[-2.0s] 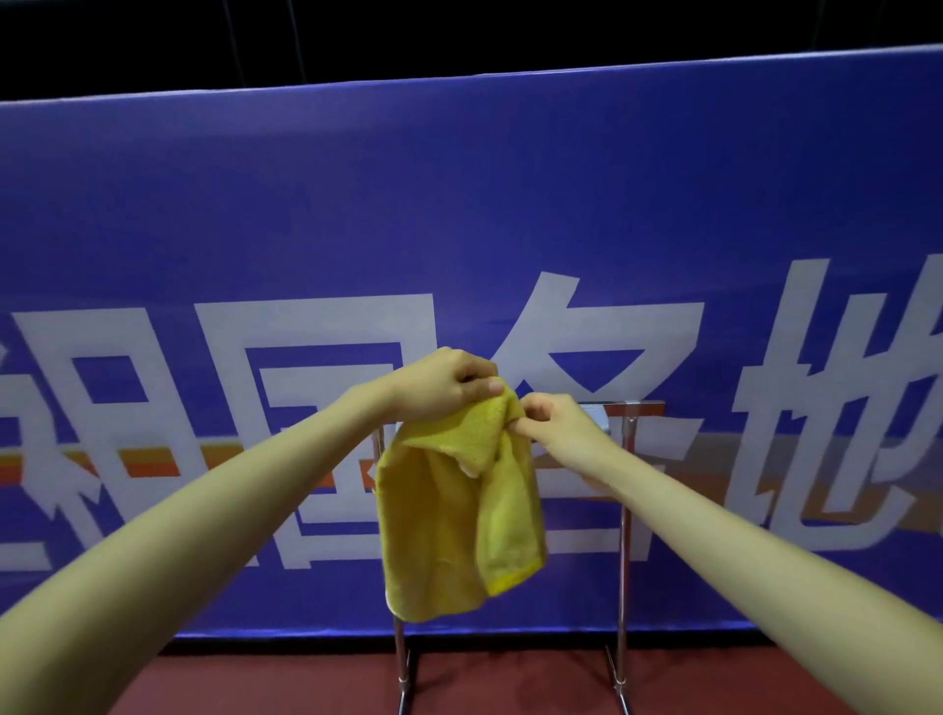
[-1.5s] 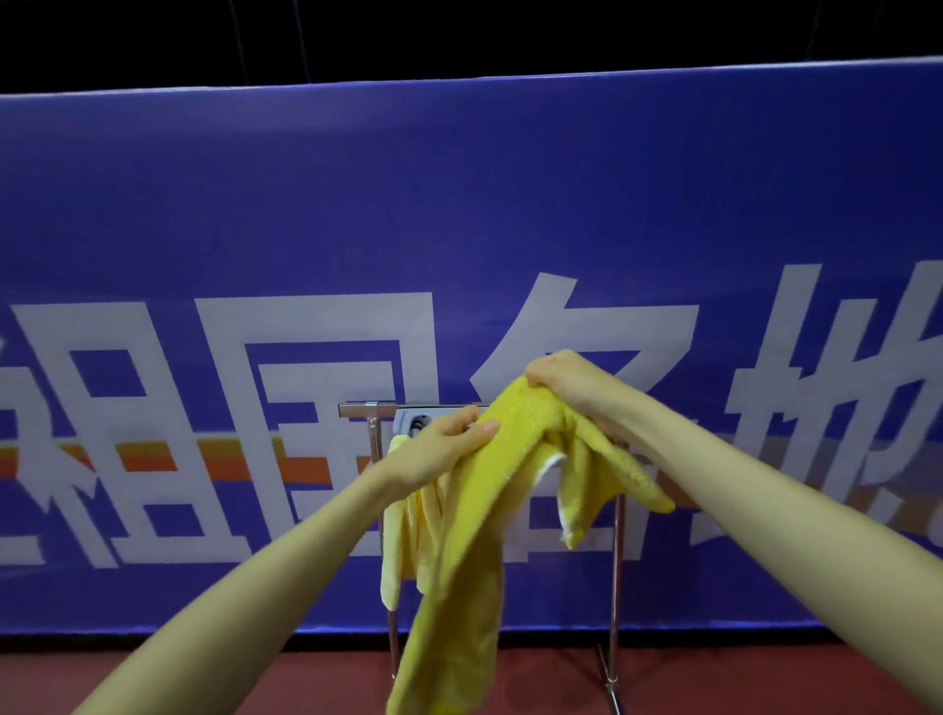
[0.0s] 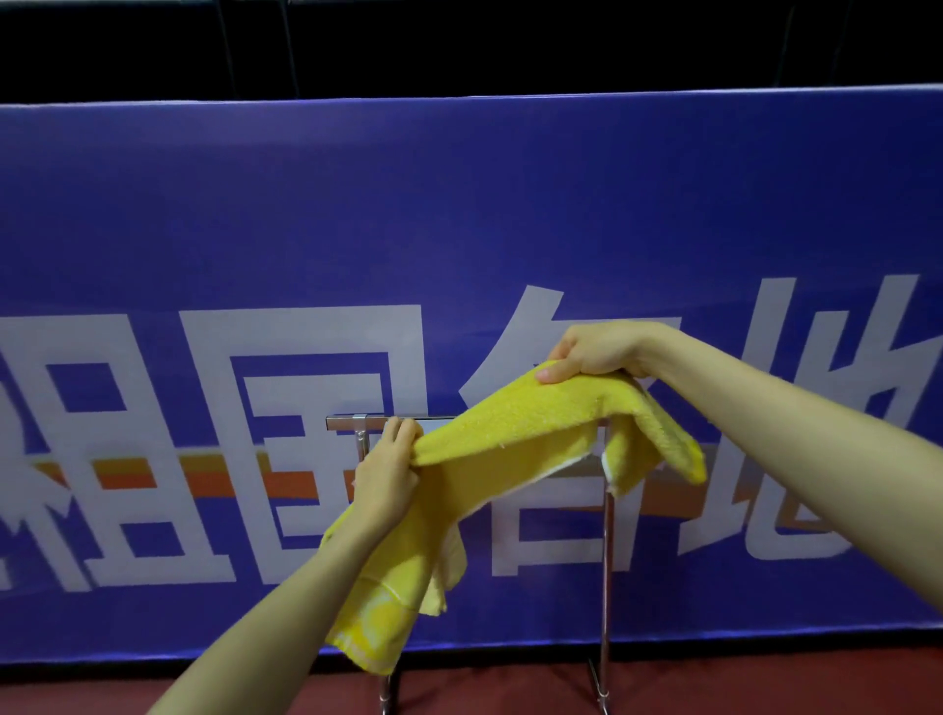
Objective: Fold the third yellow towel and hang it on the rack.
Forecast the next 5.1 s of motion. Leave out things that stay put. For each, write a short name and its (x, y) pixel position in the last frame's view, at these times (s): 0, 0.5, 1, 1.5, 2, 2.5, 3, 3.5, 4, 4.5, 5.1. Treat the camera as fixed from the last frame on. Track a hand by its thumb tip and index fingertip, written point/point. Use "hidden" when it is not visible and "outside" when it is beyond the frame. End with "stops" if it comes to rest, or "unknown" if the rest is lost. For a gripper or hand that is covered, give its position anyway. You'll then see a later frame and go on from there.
bright yellow patterned towel: (479, 460) (485, 448) (553, 486) (531, 479) (479, 495) (515, 480) (529, 515) (495, 506) (469, 497) (464, 496) (463, 514)
left hand: (402, 462)/(419, 441) (426, 500)/(430, 472) (495, 458)/(512, 476) (510, 473)/(520, 475) (451, 506)/(446, 493) (468, 422)/(469, 431) (547, 400)/(549, 417) (480, 456)/(481, 471) (469, 451)/(470, 459) (457, 436)/(454, 442) (450, 448)/(452, 454)
right hand: (533, 378)/(546, 394) (511, 338)/(524, 354) (519, 370)/(531, 380) (542, 372)/(551, 384) (564, 399)/(582, 412) (616, 493)/(617, 485) (561, 510)/(529, 489) (512, 459)/(502, 460) (476, 442)/(474, 444) (480, 438)/(476, 434) (483, 456)/(479, 462)

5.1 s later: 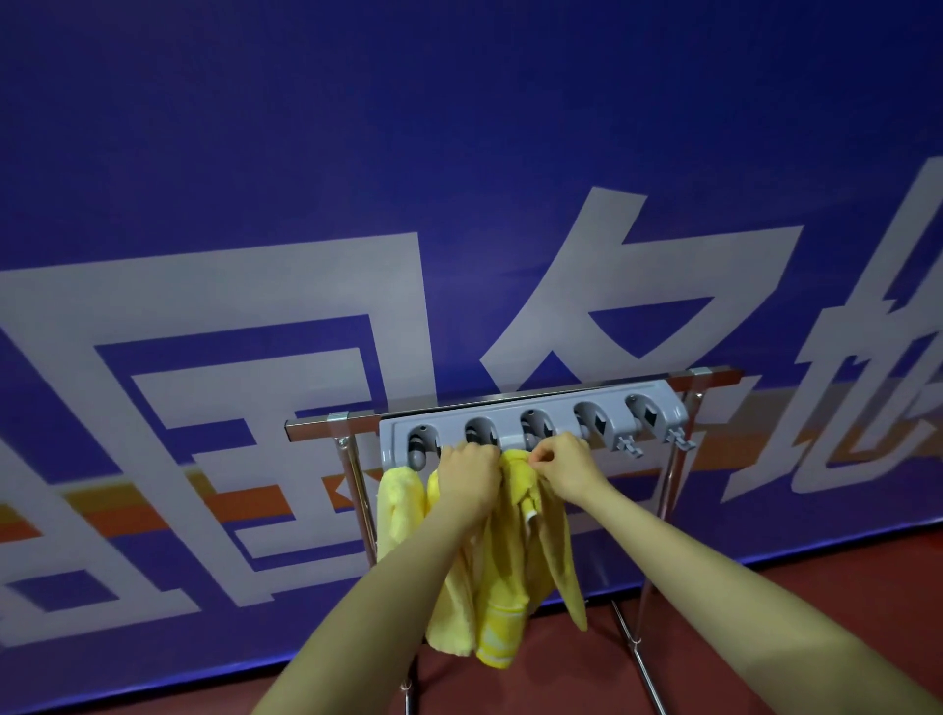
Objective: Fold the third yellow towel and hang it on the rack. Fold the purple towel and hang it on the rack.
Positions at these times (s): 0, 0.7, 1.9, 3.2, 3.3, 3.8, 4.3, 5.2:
bright yellow patterned towel: (519, 548) (488, 513) stops
left hand: (488, 456)/(489, 462) (511, 513)/(537, 512) outside outside outside outside outside outside
right hand: (537, 461)/(531, 469) (633, 462)/(631, 462) (670, 689)/(666, 695) outside outside outside outside outside

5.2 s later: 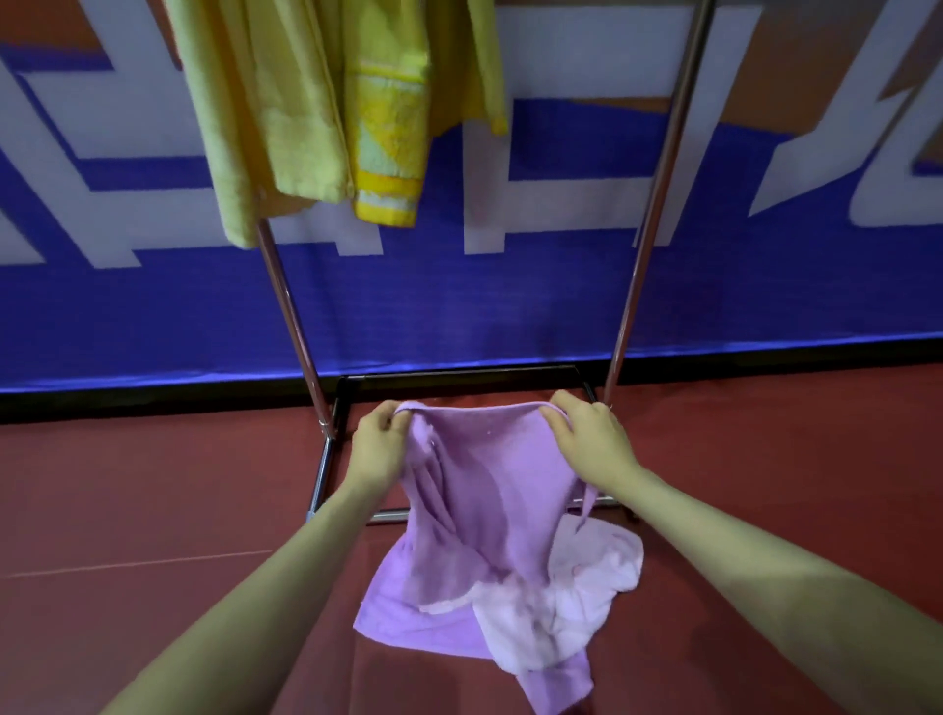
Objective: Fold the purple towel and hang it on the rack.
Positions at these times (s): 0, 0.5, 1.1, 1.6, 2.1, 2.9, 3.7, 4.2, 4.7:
purple towel: (486, 494) outside hidden hidden hidden hidden hidden hidden hidden
left hand: (402, 417)/(418, 419) outside unknown
right hand: (545, 406)/(556, 417) outside unknown

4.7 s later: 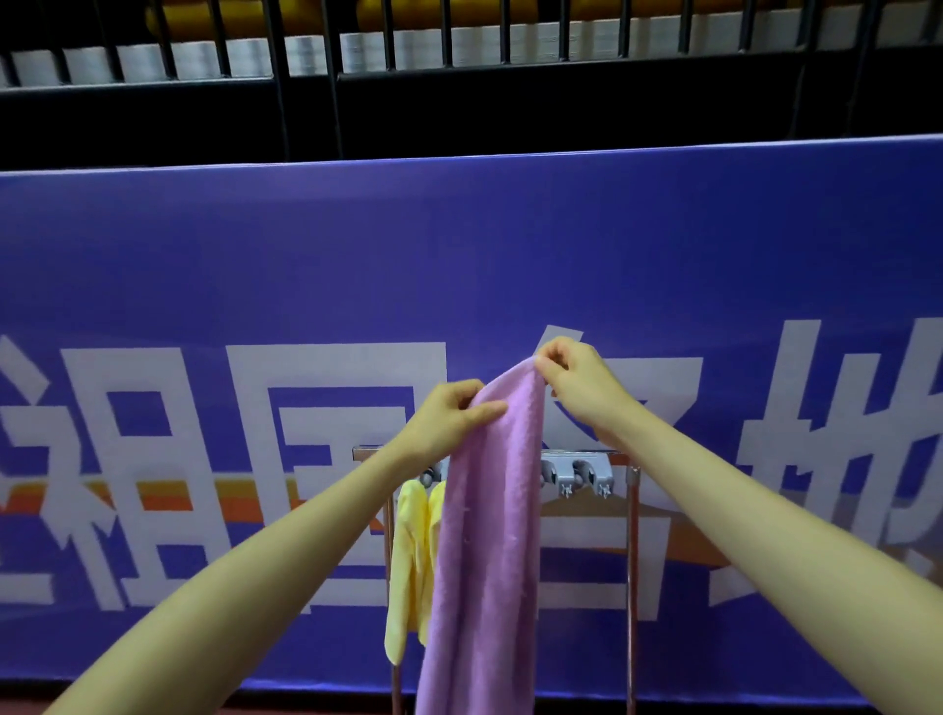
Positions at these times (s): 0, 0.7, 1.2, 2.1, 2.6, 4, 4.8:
purple towel: (488, 545) (544, 542) (514, 547) (541, 556) (510, 551) (488, 551) (536, 532)
left hand: (505, 404)/(491, 422) (425, 451)/(427, 436) (451, 440)/(458, 449) (474, 551)/(459, 558) (492, 419)/(468, 436) (505, 383)/(476, 421) (470, 420)/(471, 425)
right hand: (542, 359)/(535, 371) (624, 354)/(610, 355) (594, 348)/(582, 349) (597, 363)/(584, 366) (551, 384)/(540, 390) (516, 410)/(512, 398) (558, 395)/(542, 391)

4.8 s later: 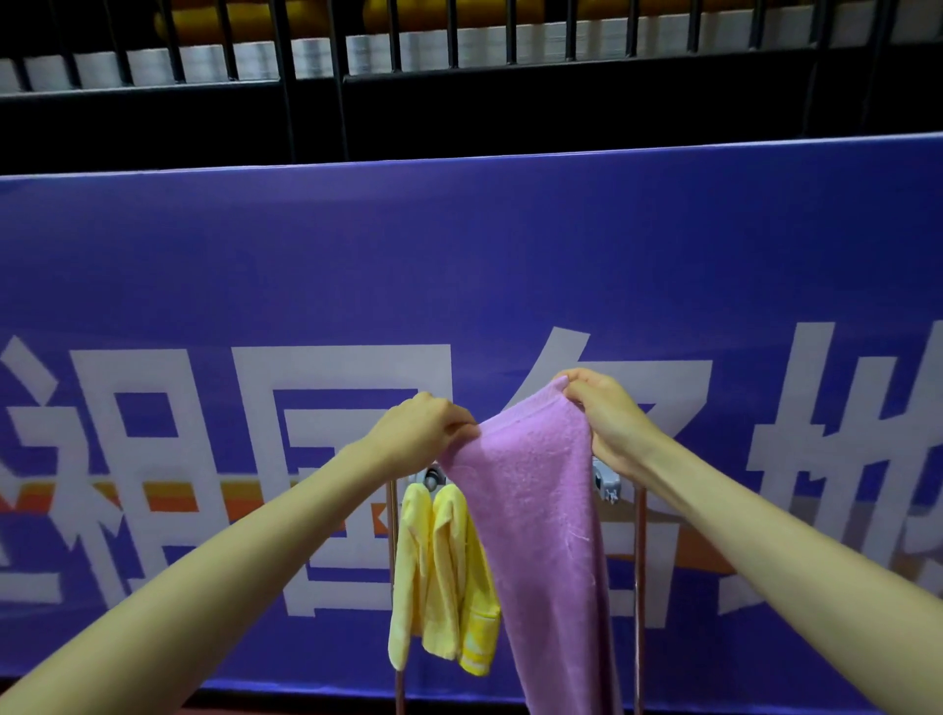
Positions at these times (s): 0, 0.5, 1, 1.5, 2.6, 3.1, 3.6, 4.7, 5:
purple towel: (542, 538) (548, 532) (519, 538) (516, 539) (501, 542) (530, 566) (521, 573) (497, 564) (496, 565)
left hand: (474, 423)/(475, 428) (473, 435)/(476, 441) (462, 418)/(460, 427) (460, 416)/(456, 425) (472, 463)/(475, 427) (466, 470)/(495, 468) (502, 474)/(507, 472) (491, 419)/(471, 431) (497, 423)/(480, 429)
right hand: (564, 398)/(548, 394) (560, 402)/(551, 399) (541, 394)/(535, 405) (544, 392)/(529, 402) (542, 405)/(534, 394) (528, 418)/(517, 408) (533, 425)/(521, 421) (509, 439)/(499, 422) (519, 435)/(506, 425)

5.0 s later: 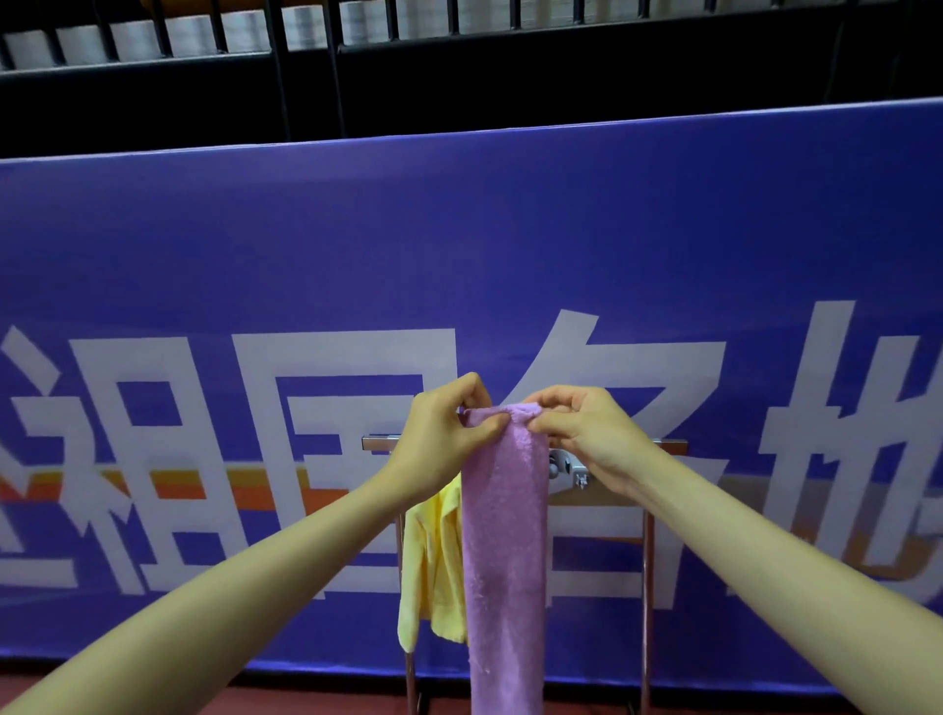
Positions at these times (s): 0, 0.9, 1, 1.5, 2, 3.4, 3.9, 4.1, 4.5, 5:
purple towel: (505, 560) (564, 520) (558, 524) (465, 480) (450, 528) (515, 565) (534, 524) (522, 509) (522, 522) (549, 518)
left hand: (505, 412)/(487, 419) (538, 527)/(551, 526) (529, 525)/(544, 529) (485, 416)/(478, 439) (488, 406)/(478, 420) (540, 441)/(540, 463) (530, 458)/(520, 477) (519, 460)/(515, 473) (517, 478)/(516, 480) (533, 466)/(531, 476)
right hand: (528, 424)/(514, 414) (589, 302)/(587, 287) (603, 315)/(602, 301) (616, 472)/(609, 458) (501, 428)/(497, 416) (538, 504)/(526, 499) (541, 473)/(541, 478) (546, 465)/(553, 464) (544, 468)/(549, 466) (561, 475)/(557, 474)

